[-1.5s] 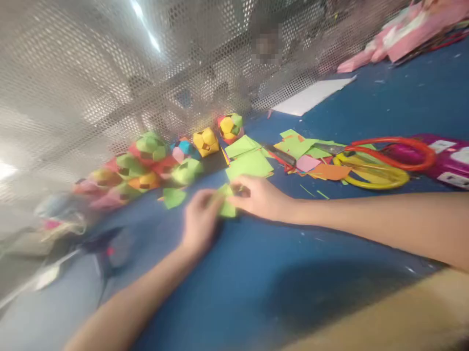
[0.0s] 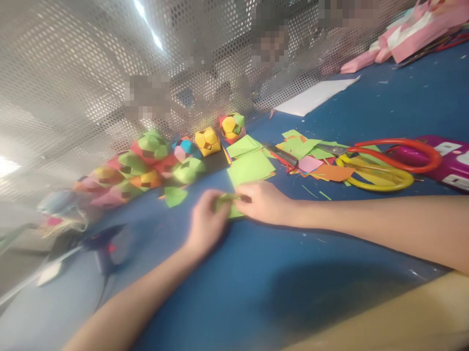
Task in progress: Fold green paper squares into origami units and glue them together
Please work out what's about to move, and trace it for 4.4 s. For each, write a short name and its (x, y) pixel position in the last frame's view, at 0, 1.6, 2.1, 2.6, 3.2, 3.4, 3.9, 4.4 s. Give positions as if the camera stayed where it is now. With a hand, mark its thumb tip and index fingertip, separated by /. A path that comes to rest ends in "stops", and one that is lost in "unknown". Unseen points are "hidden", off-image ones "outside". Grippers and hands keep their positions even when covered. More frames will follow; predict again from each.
green folded origami unit: (230, 206) (234, 204) (234, 205) (236, 208) (234, 216) stops
green folded origami unit: (175, 196) (201, 194) (208, 194) (187, 188) stops
green paper square: (251, 169) (251, 169) (251, 169) (251, 169) (251, 169) (251, 169) (248, 173) (239, 181)
left hand: (227, 203)/(226, 199) (197, 194)/(200, 193) (205, 199)/(204, 190) (187, 194)/(176, 181) (229, 215)/(235, 211) (224, 215)/(232, 212) stops
right hand: (237, 201)/(247, 207) (235, 197)/(241, 204) (235, 200)/(238, 204) (236, 202)/(240, 206) (235, 209)/(237, 213) (232, 217)/(232, 217) (255, 183)/(256, 179) (252, 188)/(247, 187)

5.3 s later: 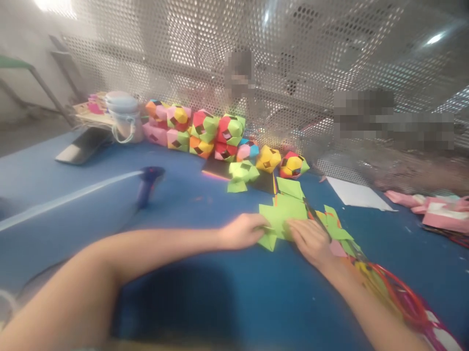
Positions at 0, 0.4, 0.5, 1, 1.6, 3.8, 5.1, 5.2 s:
green folded origami unit: (268, 239) (270, 244) (270, 245) (272, 242) (260, 210) (251, 202) stops
green folded origami unit: (237, 185) (237, 185) (237, 186) (230, 178) stops
green paper square: (276, 219) (276, 225) (276, 225) (276, 225) (274, 220) (297, 237) (278, 247) (276, 247)
left hand: (260, 231)/(272, 233) (262, 237)/(277, 236) (262, 239)/(277, 237) (263, 235)/(275, 232) (255, 211)/(260, 211) (255, 225)/(249, 207) (253, 233)/(255, 233) (250, 232)/(257, 229)
right hand: (293, 229)/(285, 225) (252, 189)/(252, 193) (244, 187)/(246, 194) (259, 191)/(258, 198) (277, 230)/(279, 217) (305, 230)/(303, 231) (279, 235)/(274, 227) (278, 236)/(273, 230)

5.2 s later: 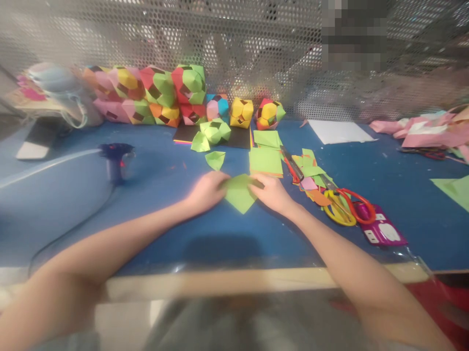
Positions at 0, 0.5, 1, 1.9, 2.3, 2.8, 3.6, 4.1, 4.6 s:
green paper square: (240, 192) (240, 198) (243, 200) (242, 188) (240, 195) (236, 200) stops
left hand: (224, 187)/(231, 184) (223, 191)/(231, 194) (226, 197)/(227, 201) (229, 187)/(228, 183) (223, 187)/(223, 189) (221, 187)/(222, 189) (217, 189)/(220, 190) (217, 190)/(219, 192) (235, 206)/(224, 194)
right hand: (250, 185)/(245, 182) (251, 190)/(240, 189) (260, 191)/(254, 197) (251, 187)/(246, 182) (252, 188)/(254, 192) (251, 196)/(242, 201) (248, 204)/(244, 208) (249, 205)/(245, 209) (249, 206)/(247, 211)

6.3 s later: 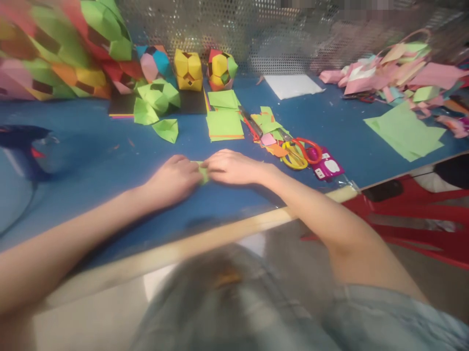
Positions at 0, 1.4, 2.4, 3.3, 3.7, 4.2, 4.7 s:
green paper square: (203, 173) (202, 179) (202, 180) (198, 178) (199, 175) (196, 165) (187, 158)
left hand: (195, 181)/(199, 184) (204, 186)/(200, 182) (201, 188)/(201, 178) (192, 184)/(198, 175) (191, 181)/(197, 178) (176, 163)/(182, 160) (165, 157)/(169, 157)

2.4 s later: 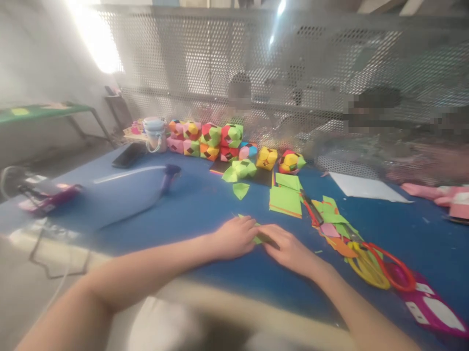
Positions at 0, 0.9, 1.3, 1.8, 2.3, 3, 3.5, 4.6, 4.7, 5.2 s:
green paper square: (257, 237) (253, 233) (256, 231) (257, 221) (251, 213) (259, 214) (264, 209) (269, 203) (269, 203) (264, 204)
left hand: (253, 243)/(255, 234) (246, 236)/(253, 230) (248, 233)/(253, 232) (242, 213)/(247, 212) (237, 205)/(238, 206) (244, 205)/(245, 208) (241, 195)/(241, 207) (271, 217)/(265, 195) (270, 219)/(265, 194) (256, 201)/(256, 203)
right hand: (267, 244)/(252, 231) (256, 241)/(249, 224) (265, 235)/(255, 220) (267, 223)/(264, 213) (267, 206)/(265, 203) (269, 204)/(269, 207) (280, 197)/(272, 201) (275, 204)/(280, 213) (275, 204)/(280, 214) (276, 204)/(287, 217)

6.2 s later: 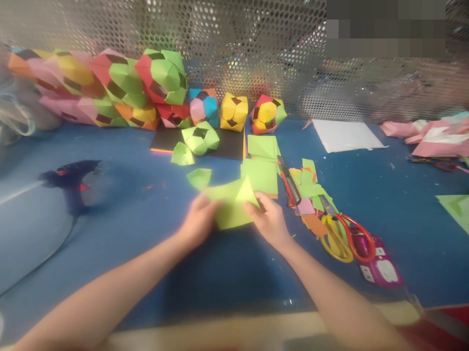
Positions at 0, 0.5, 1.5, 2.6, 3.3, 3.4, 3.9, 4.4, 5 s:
green paper square: (232, 203) (235, 205) (235, 220) (232, 212) (234, 217) stops
left hand: (225, 201)/(225, 193) (226, 203)/(223, 199) (216, 210)/(228, 209) (221, 202)/(227, 197) (231, 210)/(231, 217) (231, 210)/(230, 216) (227, 211)/(227, 216) (230, 214)/(232, 215) (234, 215)/(235, 215)
right hand: (244, 204)/(243, 203) (243, 205)/(242, 204) (251, 211)/(238, 212) (243, 205)/(242, 206) (242, 211)/(239, 214) (243, 210)/(239, 213) (245, 212)/(238, 213) (244, 211)/(239, 215) (242, 209)/(243, 212)

